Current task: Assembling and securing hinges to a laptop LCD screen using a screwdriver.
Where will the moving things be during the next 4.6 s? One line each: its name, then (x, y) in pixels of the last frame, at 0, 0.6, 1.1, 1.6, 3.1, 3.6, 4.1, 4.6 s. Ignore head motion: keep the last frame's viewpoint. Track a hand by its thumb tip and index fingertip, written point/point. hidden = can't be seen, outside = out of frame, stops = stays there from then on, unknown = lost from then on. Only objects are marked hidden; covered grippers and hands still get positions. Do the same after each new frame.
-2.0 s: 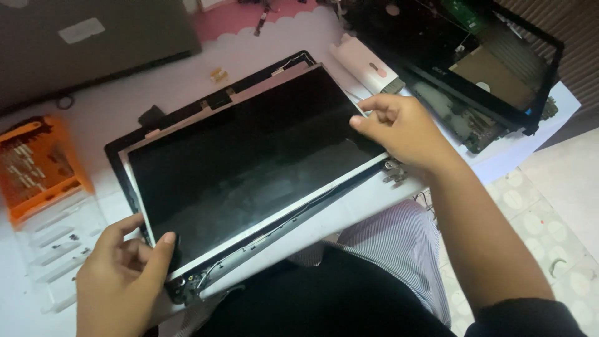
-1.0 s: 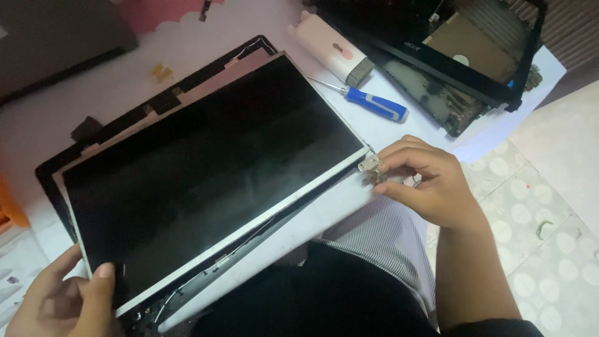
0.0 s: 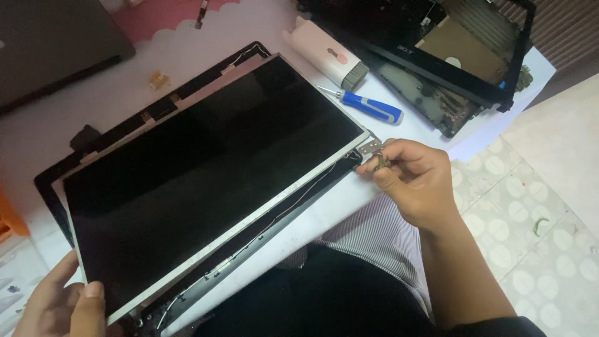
laptop LCD panel with metal hinge: (208, 182) (206, 180) (201, 187) (185, 187) (172, 161) (169, 160) (152, 141) (159, 144)
left hand: (98, 280)/(84, 245) (95, 285)/(79, 246) (95, 278)/(79, 230) unknown
right hand: (373, 171)/(368, 168) (372, 180)/(366, 167) (378, 185)/(370, 160) (407, 183)/(391, 144) (352, 147)/(340, 139) (348, 149)/(329, 102) (358, 155)/(338, 115) (364, 139)/(341, 112)

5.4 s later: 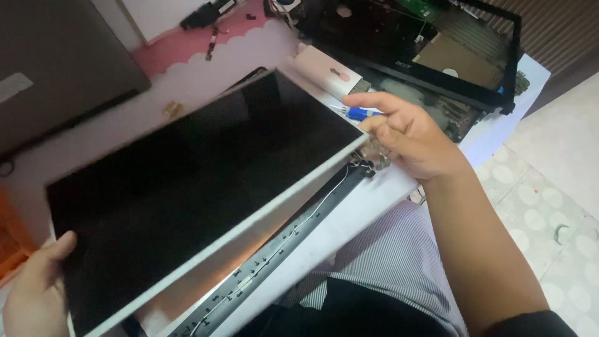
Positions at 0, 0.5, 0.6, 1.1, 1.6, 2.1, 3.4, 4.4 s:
laptop LCD panel with metal hinge: (198, 189) (203, 190) (203, 190) (214, 192) (229, 190) (228, 190) (245, 238) (228, 218)
black laptop lid cover with foil lining: (248, 260) (248, 260) (248, 260) (248, 260) (248, 260) (248, 260) (248, 260) (233, 255)
left hand: (78, 255)/(73, 241) (93, 263)/(98, 234) (99, 259)/(98, 236) (102, 243)/(93, 230) (122, 221)/(124, 195) (118, 214)/(114, 207) (159, 274)/(116, 271) (155, 289)/(80, 264)
right hand: (378, 130)/(344, 102) (369, 131)/(342, 100) (370, 130)/(342, 101) (372, 129)/(343, 107) (368, 131)/(344, 110) (359, 131)/(343, 116) (397, 223)/(386, 201) (379, 221)/(374, 191)

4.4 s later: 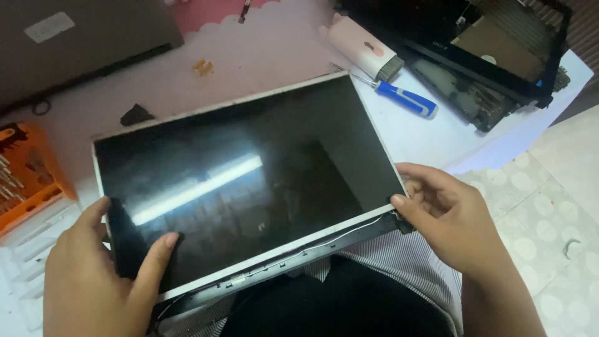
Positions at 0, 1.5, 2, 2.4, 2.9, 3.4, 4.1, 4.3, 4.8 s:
laptop LCD panel with metal hinge: (248, 178) (257, 183) (259, 179) (261, 181) (257, 178) (253, 177) (253, 173) stops
black laptop lid cover with foil lining: (255, 206) (261, 181) (264, 177) (265, 180) (263, 178) (256, 178) stops
left hand: (174, 235)/(107, 202) (213, 279)/(189, 207) (213, 278)/(186, 207) (215, 277)/(186, 208) (215, 274)/(186, 207) (215, 278)/(186, 206) (215, 272)/(183, 207) stops
right hand: (396, 200)/(393, 171) (412, 207)/(400, 179) (406, 217)/(402, 182) (412, 227)/(397, 184) (412, 223)/(396, 181) (408, 225)/(394, 181) (401, 231)/(400, 182) (402, 230)/(401, 181) (404, 222)/(398, 182)

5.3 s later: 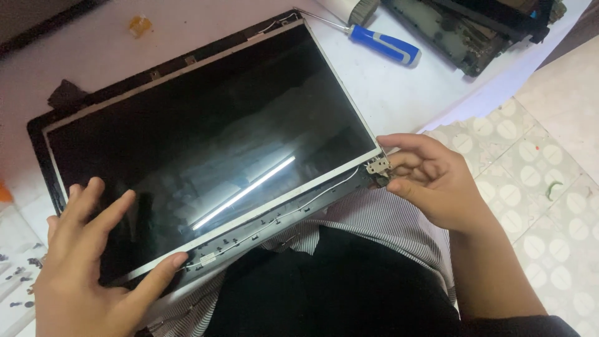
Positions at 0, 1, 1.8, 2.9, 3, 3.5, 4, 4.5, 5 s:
left hand: (181, 259)/(131, 194) (175, 256)/(130, 198) (178, 261)/(131, 198) (178, 254)/(143, 200) (177, 254)/(139, 200) (182, 259)/(135, 196) (182, 255)/(136, 192) (181, 256)/(137, 194) (183, 253)/(118, 191)
right hand: (386, 188)/(381, 142) (396, 184)/(395, 142) (396, 179)/(399, 148) (389, 191)/(398, 144) (390, 191)/(400, 142) (398, 195)/(404, 150) (379, 196)/(388, 144) (373, 192)/(391, 139) (373, 185)/(393, 158)

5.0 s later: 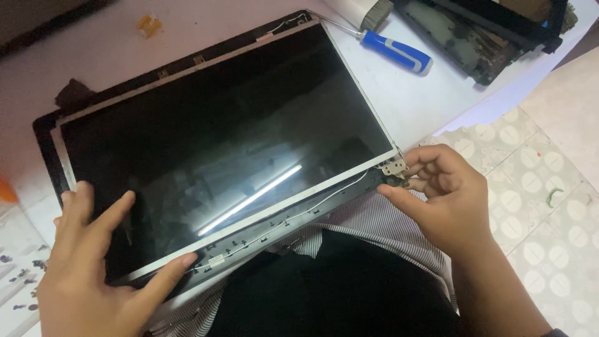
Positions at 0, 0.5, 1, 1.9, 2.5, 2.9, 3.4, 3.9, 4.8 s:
laptop LCD panel with metal hinge: (222, 145) (227, 149) (221, 144) (217, 146) (217, 145) (222, 146) (197, 113) outside (102, 176)
black laptop lid cover with foil lining: (215, 152) (219, 151) (213, 149) (210, 147) (210, 145) (245, 152) stops
left hand: (191, 258)/(126, 195) (186, 260)/(126, 196) (188, 256)/(130, 196) (183, 255)/(127, 194) (181, 255)/(126, 196) (166, 254)/(95, 198) (78, 277)/(9, 207) unknown
right hand: (382, 193)/(403, 166) (384, 184)/(410, 162) (395, 187)/(403, 155) (392, 188)/(400, 159) (385, 190)/(394, 148) (415, 183)/(405, 143) (422, 152)/(390, 146) (434, 143)/(438, 111) (357, 78)/(354, 38)

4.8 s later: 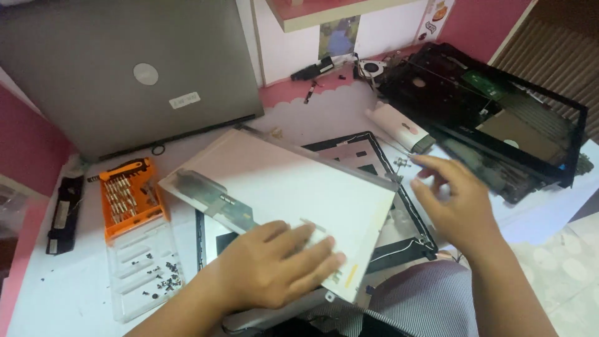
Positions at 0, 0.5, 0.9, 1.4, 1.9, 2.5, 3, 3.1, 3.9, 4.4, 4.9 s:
laptop LCD panel with metal hinge: (285, 206) (252, 213) (126, 207) (147, 205) (153, 199) (158, 180) (169, 166) (170, 166) (163, 167) (154, 170) (154, 172)
blue-handled screwdriver: (419, 160) (419, 160) (419, 160) (419, 160) (435, 159) (299, 144) (314, 167) (314, 165) (313, 171) (309, 170) (317, 179)
left hand: (322, 262)/(336, 254) (306, 275)/(319, 256) (206, 235)/(222, 222) (226, 210)/(238, 208) (239, 211)/(245, 205) (226, 185)/(237, 175) (234, 187)/(234, 171) (232, 185)/(236, 170) (233, 178)/(238, 169) (226, 175)/(232, 169) (225, 177)/(234, 172)
right hand: (415, 182)/(413, 159) (376, 179)/(369, 147) (398, 169)/(426, 179) (394, 172)/(406, 180) (439, 172)/(448, 164) (317, 153)/(307, 144) (330, 164)/(329, 170) (330, 162)/(331, 169) (328, 164)/(334, 181) (333, 178)/(318, 160) (337, 190)/(338, 171)

